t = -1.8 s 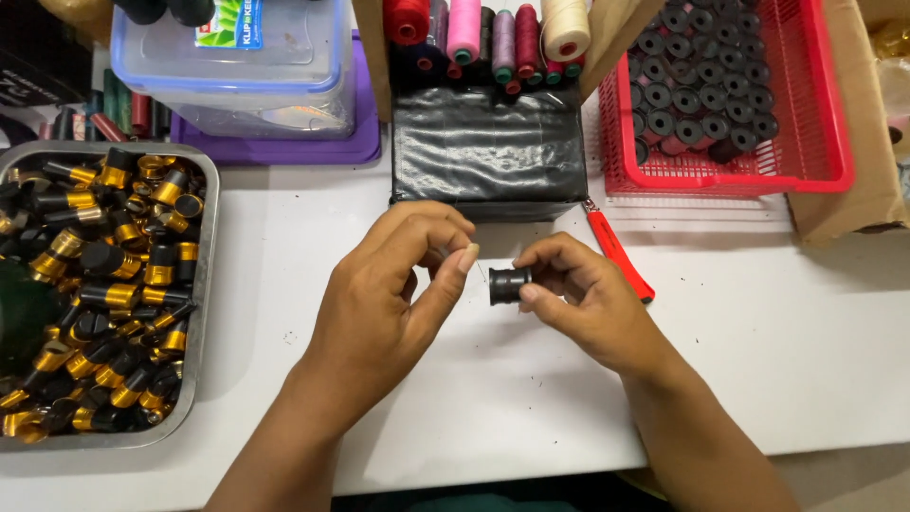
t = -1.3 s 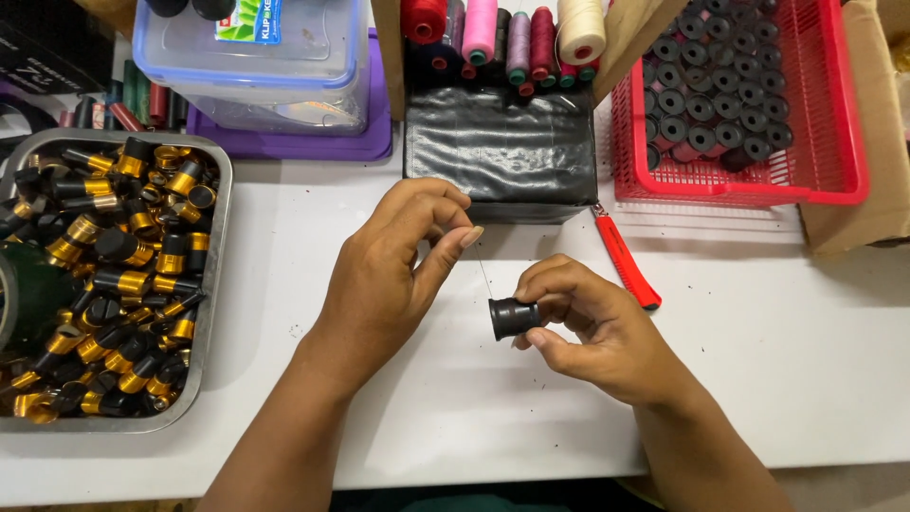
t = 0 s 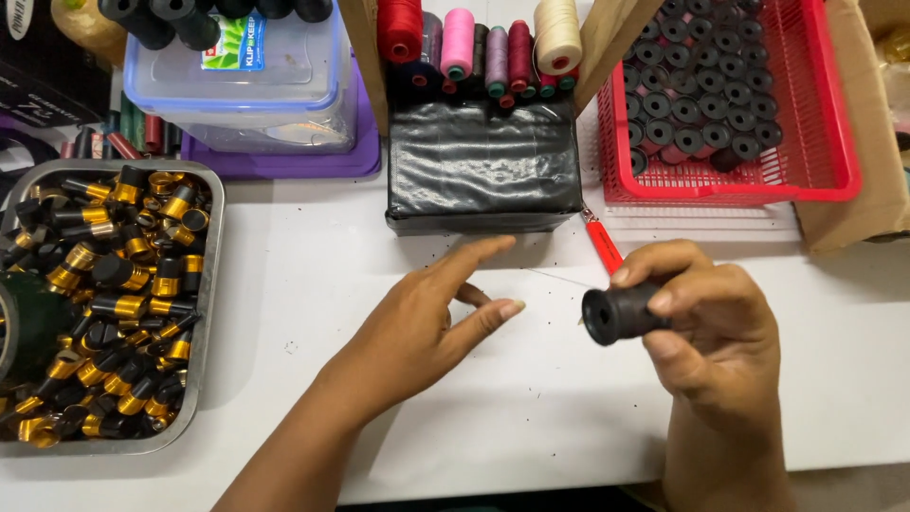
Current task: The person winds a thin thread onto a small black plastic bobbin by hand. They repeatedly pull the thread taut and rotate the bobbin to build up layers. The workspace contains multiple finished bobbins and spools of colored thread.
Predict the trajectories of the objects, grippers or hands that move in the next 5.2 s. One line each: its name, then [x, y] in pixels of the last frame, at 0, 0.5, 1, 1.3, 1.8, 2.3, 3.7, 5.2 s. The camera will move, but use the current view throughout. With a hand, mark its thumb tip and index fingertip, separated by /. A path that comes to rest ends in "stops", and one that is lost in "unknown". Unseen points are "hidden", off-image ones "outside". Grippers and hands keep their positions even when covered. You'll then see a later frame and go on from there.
small black plastic bobbin: [623, 313] [617, 236] [533, 271] [512, 308] [546, 350] [638, 344] [568, 246] [529, 341]
thin dark thread: [549, 276] [568, 287] [507, 288] [476, 281] [496, 298] [558, 290] [533, 304] [483, 293]
left hand: [515, 308]/[514, 244] [541, 371]/[550, 335] [489, 298]/[490, 303] [460, 251]/[455, 263] [468, 255]/[454, 265] [512, 307]/[503, 222] [520, 359]/[521, 367] [454, 246]/[444, 252]
right hand: [657, 338]/[663, 308] [644, 244]/[644, 224] [546, 279]/[547, 260] [526, 316]/[519, 295] [567, 363]/[561, 331] [676, 357]/[667, 319] [592, 243]/[585, 231] [545, 359]/[542, 327]

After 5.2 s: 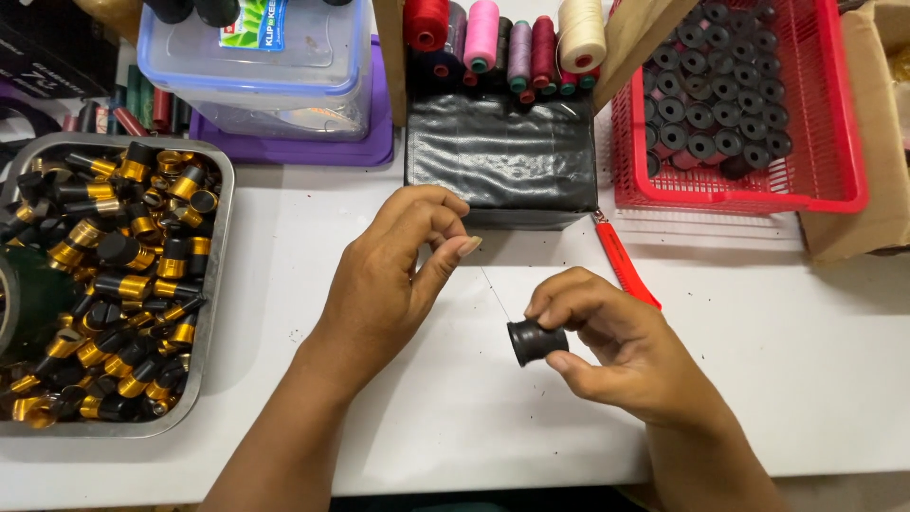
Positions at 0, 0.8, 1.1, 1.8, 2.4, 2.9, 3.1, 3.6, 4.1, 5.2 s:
small black plastic bobbin: [536, 340] [674, 296] [647, 242] [557, 263] [516, 306] [529, 328] [543, 343] [648, 359] [662, 248] [525, 295]
thin dark thread: [493, 290] [580, 296] [585, 284] [534, 297] [484, 279] [491, 287] [498, 295] [562, 314] [592, 282] [499, 283]
left hand: [466, 241]/[455, 247] [541, 358]/[539, 288] [550, 383]/[553, 331] [517, 329]/[509, 338] [468, 247]/[462, 260] [472, 242]/[464, 253] [477, 245]/[465, 256] [512, 280]/[502, 291] [554, 375]/[555, 322] [485, 261]/[483, 283]
right hand: [551, 358]/[550, 327] [709, 314]/[702, 275] [678, 251]/[672, 226] [569, 272]/[573, 251] [524, 325]/[524, 297] [544, 346]/[543, 320] [557, 362]/[559, 333] [691, 376]/[684, 338] [697, 256]/[696, 235] [534, 308]/[533, 282]

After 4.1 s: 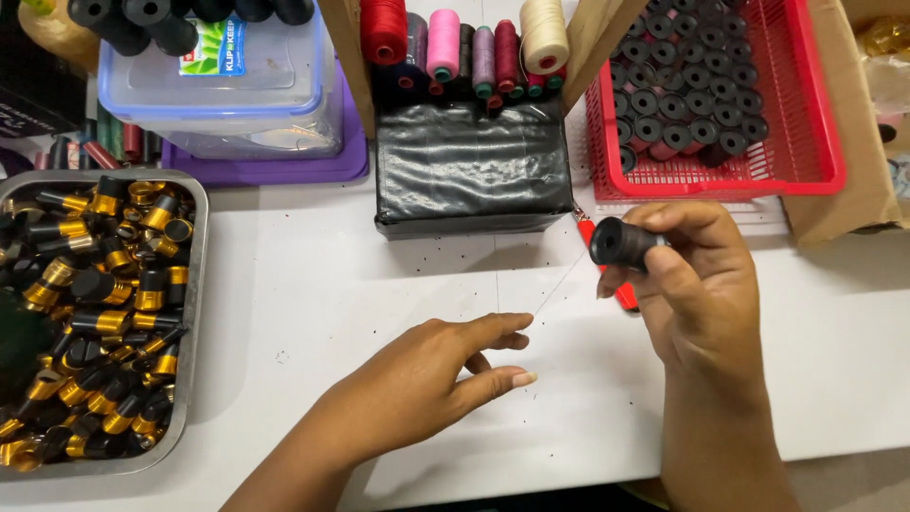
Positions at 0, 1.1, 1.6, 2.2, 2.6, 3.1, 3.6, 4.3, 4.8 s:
small black plastic bobbin: [624, 243] [498, 299] [497, 331] [582, 371] [630, 299] [593, 230] [535, 258] [494, 323] [513, 352]
thin dark thread: [560, 282] [461, 292] [459, 291] [513, 313] [545, 291] [548, 285] [506, 300] [453, 289] [466, 301]
left hand: [526, 379]/[529, 324] [444, 271]/[446, 293] [436, 247]/[434, 259] [467, 273]/[454, 286] [509, 345]/[506, 263] [523, 385]/[531, 339] [496, 336]/[490, 348] [432, 252]/[435, 259] [432, 243]/[429, 256]
right hand: [658, 249]/[656, 229] [507, 311]/[504, 285] [510, 347]/[506, 319] [612, 390]/[607, 352] [668, 318]/[658, 276] [613, 238]/[613, 215] [546, 266]/[549, 245] [504, 339]/[497, 310] [527, 374]/[525, 345]

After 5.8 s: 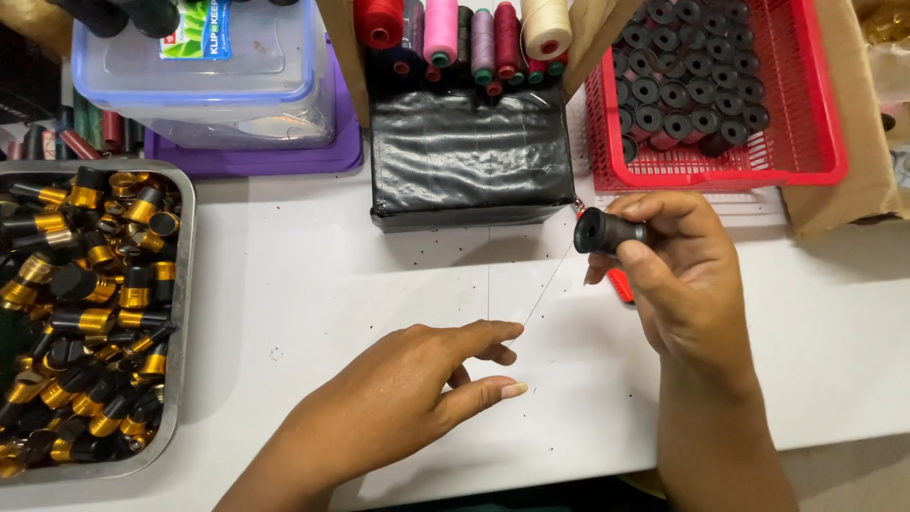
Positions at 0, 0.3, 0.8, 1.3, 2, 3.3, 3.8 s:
small black plastic bobbin: [607, 232] [583, 229] [522, 256] [493, 298] [497, 327] [593, 234] [537, 251]
thin dark thread: [547, 284] [538, 296] [485, 293] [446, 289] [453, 288] [546, 286] [508, 302]
left hand: [515, 390]/[521, 337] [513, 386]/[519, 369] [469, 323]/[467, 336] [431, 272]/[430, 288] [430, 247]/[426, 260] [524, 385]/[532, 338] [496, 352]/[490, 363]
right hand: [629, 246]/[637, 218] [597, 238]/[604, 213] [531, 271]/[537, 246] [506, 308]/[501, 280] [513, 348]/[511, 321] [615, 240]/[619, 216] [548, 257]/[550, 235]

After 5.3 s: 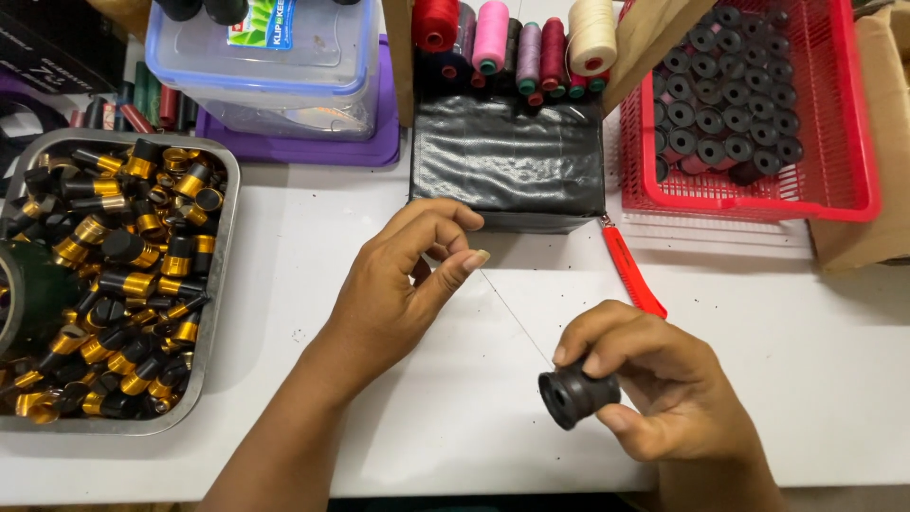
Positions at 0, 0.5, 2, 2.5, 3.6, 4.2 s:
small black plastic bobbin: [577, 393] [662, 332] [536, 298] [530, 320] [666, 343] [634, 249]
thin dark thread: [515, 316] [570, 302] [501, 299] [491, 295] [574, 298] [584, 305]
left hand: [477, 255]/[462, 268] [527, 353]/[521, 264] [476, 283]/[473, 295] [464, 255]/[462, 263] [526, 318]/[526, 258] [552, 402]/[560, 363]
right hand: [601, 412]/[593, 372] [701, 351]/[691, 306] [550, 310]/[545, 290] [541, 335]/[538, 309] [707, 366]/[701, 323] [654, 260]/[659, 235]

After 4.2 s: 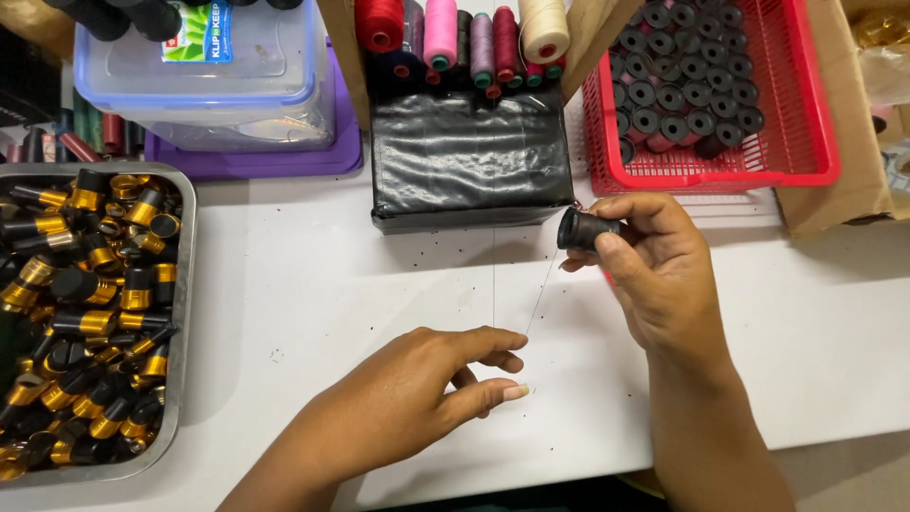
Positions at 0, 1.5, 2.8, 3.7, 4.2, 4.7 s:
small black plastic bobbin: [587, 230] [491, 306] [517, 357] [602, 243] [562, 238] [502, 283]
thin dark thread: [542, 292] [439, 291] [471, 301] [538, 282] [525, 293] [469, 280]
left hand: [516, 392]/[526, 351] [420, 269]/[416, 281] [443, 258]/[439, 266] [512, 341]/[519, 306] [508, 340]/[504, 345] [455, 287]/[457, 292]
right hand: [606, 239]/[609, 213] [498, 322]/[494, 292] [530, 385]/[531, 356] [619, 256]/[626, 231] [574, 244]/[577, 224] [510, 296]/[509, 271]

